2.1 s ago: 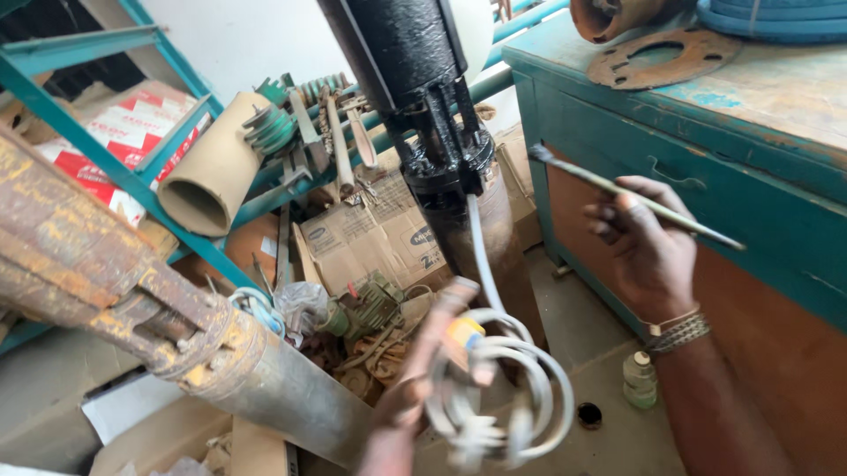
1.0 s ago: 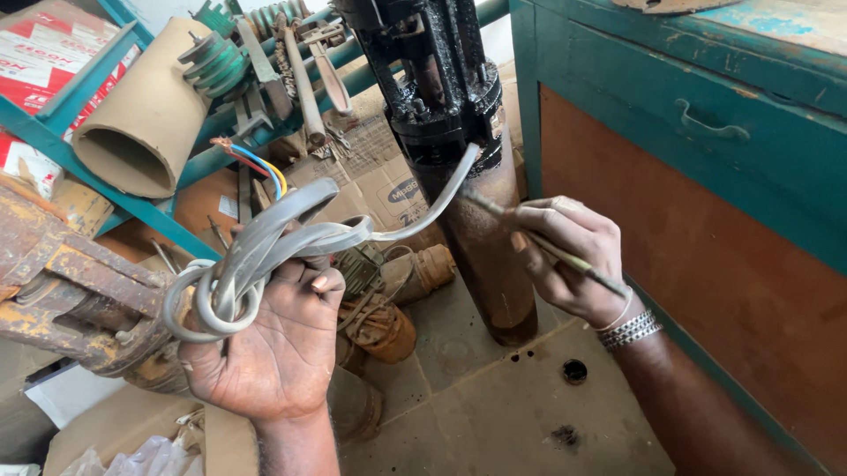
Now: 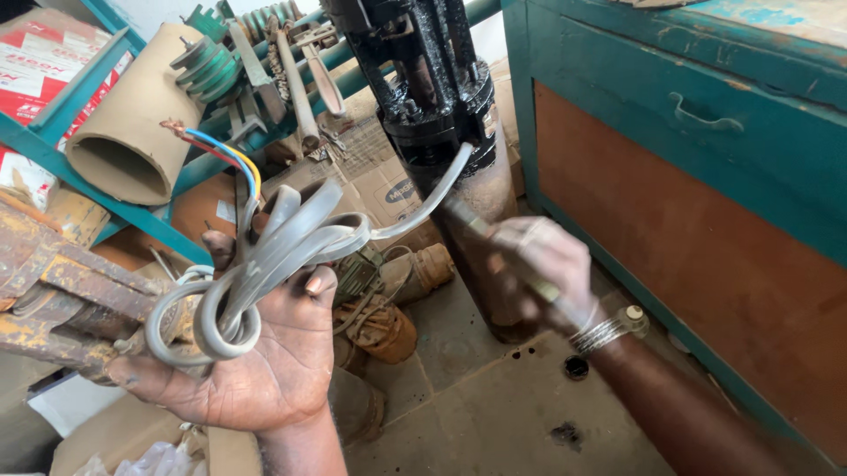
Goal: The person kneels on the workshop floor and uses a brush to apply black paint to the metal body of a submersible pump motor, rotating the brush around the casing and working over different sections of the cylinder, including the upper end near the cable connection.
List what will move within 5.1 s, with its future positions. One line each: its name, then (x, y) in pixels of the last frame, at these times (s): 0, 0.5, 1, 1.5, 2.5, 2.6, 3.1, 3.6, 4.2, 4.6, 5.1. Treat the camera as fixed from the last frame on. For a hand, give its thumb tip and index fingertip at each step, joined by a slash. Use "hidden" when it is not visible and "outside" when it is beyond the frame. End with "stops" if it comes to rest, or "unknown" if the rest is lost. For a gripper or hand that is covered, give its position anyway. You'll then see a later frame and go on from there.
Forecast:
thin green-handled paintbrush: (516, 262) (501, 269) (467, 294) (477, 285) (489, 286) (481, 328) (509, 332) (506, 303) (593, 204) (562, 209) (561, 212)
coiled grey power cable: (258, 271) (255, 261) (257, 238) (259, 251) (265, 250) (266, 251) (262, 250) (265, 236) (252, 237) stops
left hand: (116, 378)/(191, 268) (114, 376)/(181, 272) (172, 343)/(227, 253) (189, 335)/(233, 252) (204, 317)/(247, 256) (202, 318)/(248, 256) (192, 325)/(242, 253) (185, 328)/(238, 255) (160, 318)/(218, 238) (159, 313)/(213, 234) (166, 315)/(221, 238)
right hand: (498, 275)/(499, 236) (488, 266)/(485, 247) (464, 278)/(460, 265) (462, 273)/(452, 262) (493, 276)/(485, 268) (474, 316)/(464, 300) (500, 323)/(491, 308) (495, 292)/(491, 279) (573, 192)/(561, 184) (544, 204)/(535, 200) (548, 210)/(534, 204)

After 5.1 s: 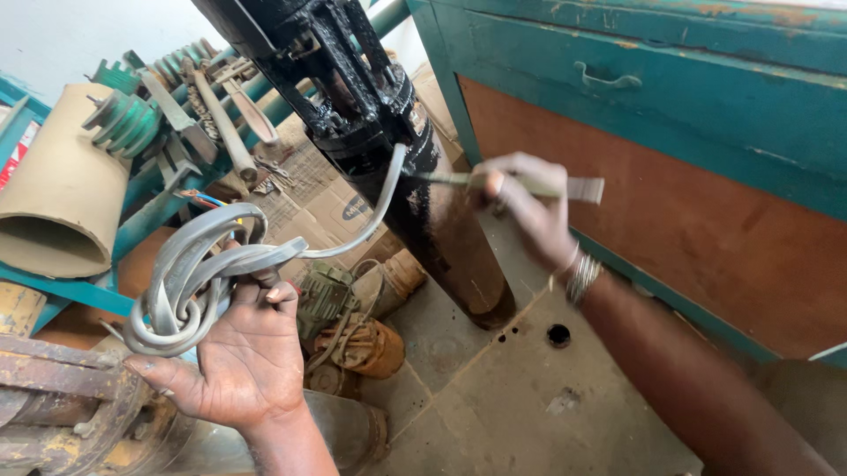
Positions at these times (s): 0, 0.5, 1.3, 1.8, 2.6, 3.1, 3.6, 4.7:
thin green-handled paintbrush: (506, 184) (511, 220) (470, 270) (466, 281) (487, 243) (491, 256) (494, 259) (552, 307)
left hand: (132, 367)/(176, 279) (131, 369)/(173, 282) (133, 371)/(169, 287) (144, 368)/(190, 285) (154, 364)/(199, 289) (141, 369)/(192, 287) (141, 370)/(177, 289) (161, 373)/(204, 300)
right hand: (493, 184)/(480, 182) (500, 210)/(487, 206) (462, 265)/(460, 252) (456, 276)/(452, 264) (471, 234)/(469, 229) (473, 248)/(472, 238) (471, 261)/(467, 247) (539, 309)/(540, 302)

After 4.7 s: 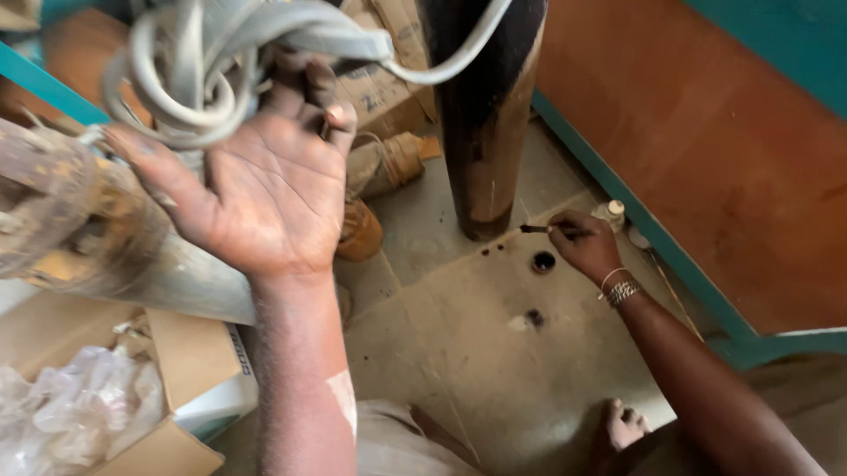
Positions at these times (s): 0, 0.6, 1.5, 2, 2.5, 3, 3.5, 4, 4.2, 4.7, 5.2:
thin green-handled paintbrush: (562, 230) (578, 266) (592, 262) (597, 261) (595, 208) (622, 134) (607, 140) (581, 158) (625, 112) (638, 115) (574, 175)
coiled grey power cable: (225, 53) (190, 110) (193, 102) (194, 99) (174, 94) (204, 52) (197, 44) (179, 59) (175, 62) (177, 64) (185, 50)
left hand: (139, 165)/(210, 82) (133, 183)/(204, 101) (129, 181)/(207, 94) (126, 183)/(205, 89) (115, 185)/(200, 85) (103, 184)/(191, 76) (87, 170)/(194, 69) (58, 166)/(183, 62) (52, 166)/(181, 64) (42, 163)/(191, 52) (59, 162)/(187, 50)
right hand: (549, 228)/(552, 222) (567, 265)/(567, 259) (591, 265)/(586, 259) (602, 251)/(599, 258) (605, 201)/(596, 201) (604, 112)/(596, 113) (591, 130)/(585, 127) (568, 152)/(572, 140) (609, 101)/(609, 94) (616, 106)/(619, 98) (568, 183)/(571, 166)

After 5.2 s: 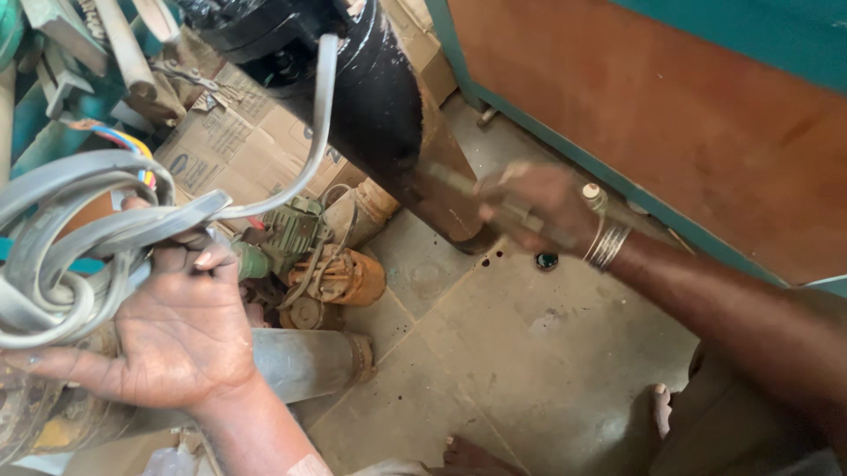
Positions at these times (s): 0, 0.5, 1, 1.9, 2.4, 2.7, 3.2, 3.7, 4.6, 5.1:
thin green-handled paintbrush: (492, 201) (497, 219) (476, 279) (488, 201) (477, 238) (475, 266) (474, 232) (471, 202) (465, 265) (441, 226)
coiled grey power cable: (87, 241) (103, 225) (106, 253) (145, 249) (127, 238) (131, 238) (136, 250) (136, 254) (144, 263) (147, 270)
left hand: (6, 374)/(91, 238) (45, 363)/(110, 259) (70, 345)/(125, 255) (82, 317)/(147, 242) (78, 310)/(137, 234) (72, 308)/(140, 233) (83, 312)/(153, 234) (94, 300)/(153, 243) (106, 299)/(161, 237) (114, 297)/(166, 248)
right hand: (492, 209)/(485, 195) (474, 224)/(468, 211) (465, 278)/(456, 264) (478, 201)/(485, 200) (457, 233)/(459, 229) (465, 265)/(459, 252) (469, 246)/(467, 235) (472, 206)/(472, 202) (457, 268)/(450, 254) (437, 227)/(432, 228)

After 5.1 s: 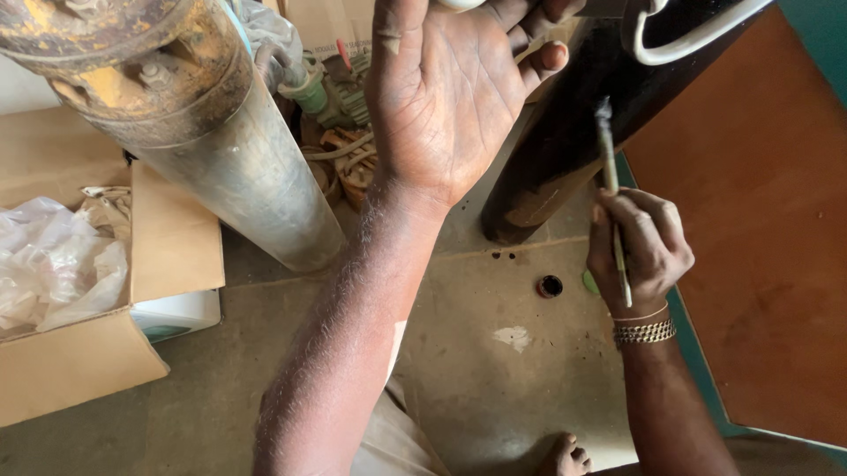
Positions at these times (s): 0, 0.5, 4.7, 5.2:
thin green-handled paintbrush: (615, 202) (617, 215) (604, 301) (615, 301)
right hand: (605, 201)/(609, 197) (592, 209)/(588, 199) (603, 298)/(609, 297) (617, 292)/(615, 294)

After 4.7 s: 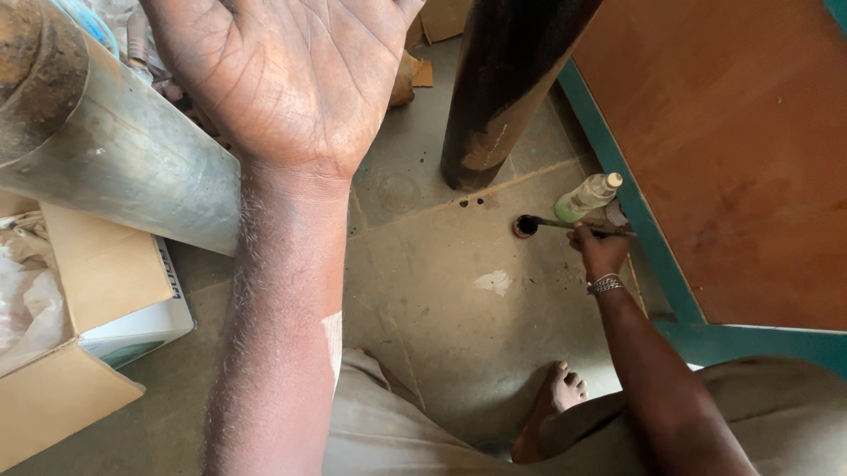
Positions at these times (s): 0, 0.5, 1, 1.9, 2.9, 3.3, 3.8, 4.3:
thin green-handled paintbrush: (577, 227) (588, 225) (525, 165) (497, 179) (435, 155) (441, 138) (468, 141) (485, 149)
right hand: (576, 224)/(582, 222) (589, 215)/(588, 218) (524, 170)/(523, 158) (494, 184)/(477, 165) (431, 165)/(428, 148) (433, 159)/(432, 145) (460, 162)/(454, 145) (484, 168)/(476, 151)

